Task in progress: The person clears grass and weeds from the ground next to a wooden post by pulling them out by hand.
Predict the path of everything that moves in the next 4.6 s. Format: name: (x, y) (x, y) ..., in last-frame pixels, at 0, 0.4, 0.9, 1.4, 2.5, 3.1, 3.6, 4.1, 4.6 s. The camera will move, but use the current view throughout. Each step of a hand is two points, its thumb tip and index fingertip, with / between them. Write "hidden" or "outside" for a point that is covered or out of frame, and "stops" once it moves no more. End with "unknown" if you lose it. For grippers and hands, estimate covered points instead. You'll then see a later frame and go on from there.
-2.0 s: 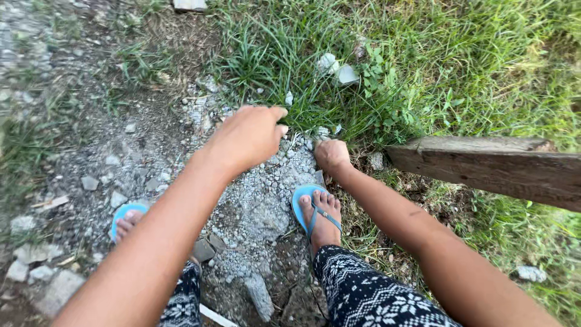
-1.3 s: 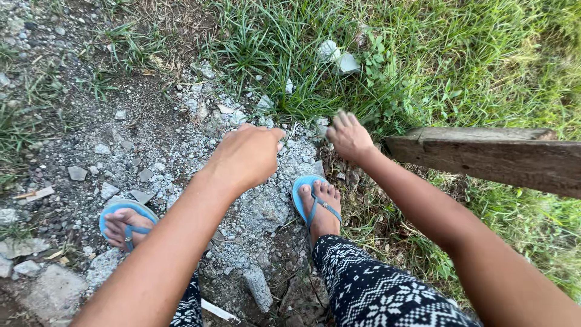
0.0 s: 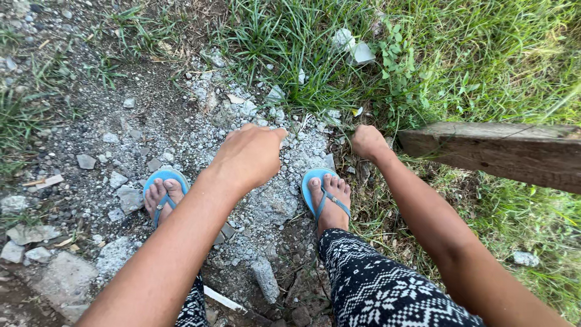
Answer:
grass clump with soil: (379, 134) (353, 143) (379, 152) (413, 141) (429, 204) hidden hidden hidden hidden
broad-leaved weed clump: (402, 88) (402, 88) (402, 88) (402, 88) (402, 88) (402, 88) (423, 108) (433, 118) (402, 187)
left hand: (269, 155)/(282, 138) (268, 150)/(284, 136) (290, 148)/(301, 140) (284, 154)/(299, 139) (298, 159)/(308, 149) (342, 139)/(352, 129) (326, 143)/(339, 132) (320, 144)/(337, 130) (344, 140)/(351, 130)
right hand: (356, 140)/(361, 143) (359, 147)/(361, 153) (391, 162)/(390, 157) (382, 134)/(389, 126) (442, 221)/(444, 221) (379, 108)/(383, 93) (382, 117)/(388, 118) (389, 118)/(389, 121) (402, 195)/(408, 199)

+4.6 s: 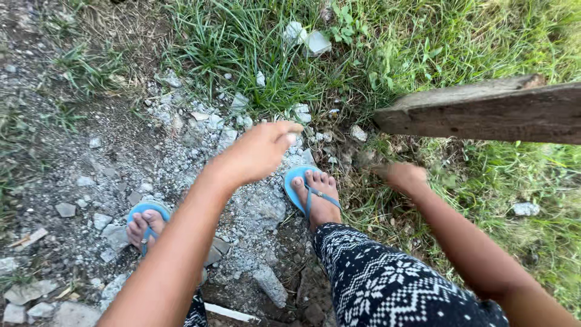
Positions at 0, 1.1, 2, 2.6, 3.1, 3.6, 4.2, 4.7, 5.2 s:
broad-leaved weed clump: (379, 167) (459, 171) stops
bunch of grass and weeds: hidden (397, 92) (386, 118) (408, 104) (409, 106) (386, 105) (361, 104) (357, 121) (361, 108)
left hand: (293, 139)/(301, 126) (281, 121)/(285, 104) (307, 58)/(314, 47) (306, 82)/(314, 70) (303, 76)/(312, 65) (315, 82)/(327, 57) (277, 107)/(289, 97) (272, 120)/(284, 109) (277, 124)/(288, 115)
right hand: (387, 174)/(395, 176) (371, 89)/(382, 85) (354, 108)/(363, 105) (384, 97)/(389, 95) (378, 96)/(380, 94) (285, 131)/(287, 122) (331, 93)/(337, 88) (322, 117)/(328, 120) (335, 89)/(339, 72)

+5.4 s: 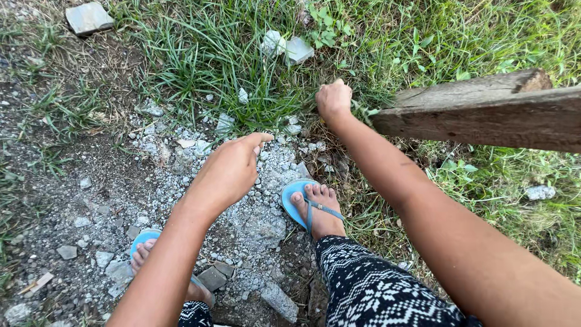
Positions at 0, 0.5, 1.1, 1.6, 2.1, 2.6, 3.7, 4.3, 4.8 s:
bunch of grass and weeds: (356, 109) (297, 176) (277, 121) (251, 137) (254, 154) (256, 126) (276, 157) (291, 123) (291, 132)
left hand: (255, 148)/(268, 136) (227, 144)/(237, 133) (193, 154)/(205, 137) (175, 167)/(187, 149) (172, 166)/(185, 149) (185, 157)/(198, 141) (191, 156)/(204, 138) (186, 165)/(200, 143) (188, 158)/(201, 140)
right hand: (327, 101)/(334, 103) (295, 176)/(300, 173) (248, 129)/(245, 116) (255, 131)/(260, 136) (267, 161)/(270, 154) (256, 124)/(255, 111) (276, 152)/(276, 140) (293, 117)/(298, 117) (300, 134)/(300, 123)

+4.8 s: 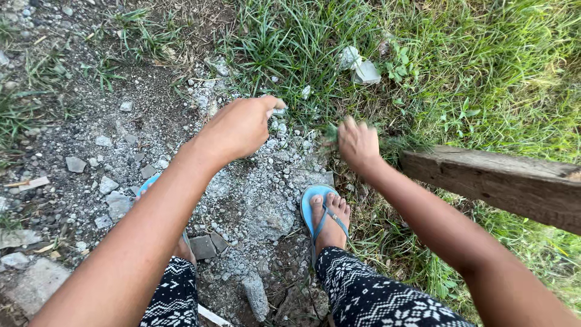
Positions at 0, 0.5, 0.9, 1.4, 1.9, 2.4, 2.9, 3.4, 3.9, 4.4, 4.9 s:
bunch of grass and weeds: (336, 135) (342, 131) (353, 177) (342, 141) (355, 130) (344, 128) (385, 89) (387, 86) (369, 121) (372, 135) (383, 103)
left hand: (267, 117)/(281, 106) (261, 122)/(277, 110) (264, 115)/(279, 106) (260, 123)/(276, 110) (261, 115)/(274, 104) (252, 117)/(273, 104) (260, 110)/(277, 99) (261, 108)/(278, 96) (268, 110)/(285, 98) (278, 105)/(289, 97) (273, 109)/(292, 100)
right hand: (344, 140)/(348, 131) (350, 120)/(354, 124) (355, 175)/(367, 178) (352, 145)/(360, 147) (362, 130)/(366, 119) (344, 126)/(355, 128) (391, 81)/(388, 60) (399, 82)/(408, 89) (378, 114)/(385, 120) (390, 132)/(396, 133) (400, 96)/(403, 96)

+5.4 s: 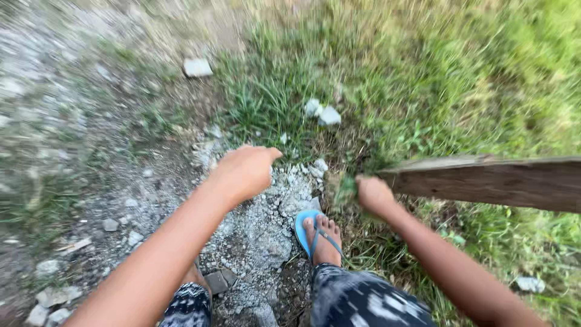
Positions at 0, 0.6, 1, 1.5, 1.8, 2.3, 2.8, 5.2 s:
bunch of grass and weeds: (350, 188) (425, 217) (427, 304) hidden hidden hidden hidden hidden
handful of long grass blades: hidden hidden hidden hidden hidden hidden (241, 109) (239, 129)
left hand: (260, 167)/(279, 152) (377, 219)/(381, 193) outside/(445, 287) (212, 232)/(208, 189) (172, 135)/(169, 115) (150, 100)/(158, 90) (158, 105)/(165, 101) unknown
right hand: (364, 186)/(363, 183) (450, 225)/(449, 207) (431, 219)/(441, 190) (382, 148)/(375, 139) (273, 125)/(274, 121) (235, 148)/(231, 147) (243, 135)/(232, 116) (244, 129)/(247, 123)

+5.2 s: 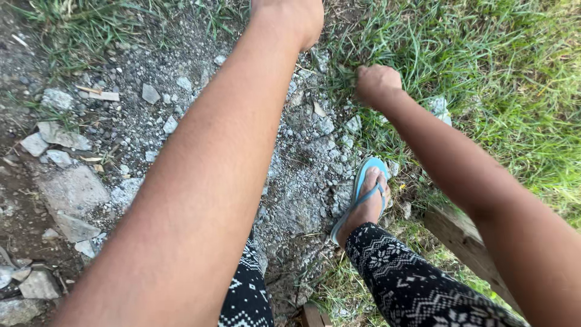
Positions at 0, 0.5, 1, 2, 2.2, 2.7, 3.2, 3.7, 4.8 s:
handful of long grass blades: (354, 80) (350, 74) (329, 74) (359, 61) (374, 48) (367, 94) (404, 98) (366, 95) (378, 108)
right hand: (361, 85)/(366, 78) (352, 77)/(354, 82) (336, 81)/(335, 83) (366, 63)/(362, 58) (389, 61)/(382, 51) (355, 105)/(372, 105) (421, 102)/(419, 103) (369, 110)/(376, 102) (363, 134)/(376, 110)

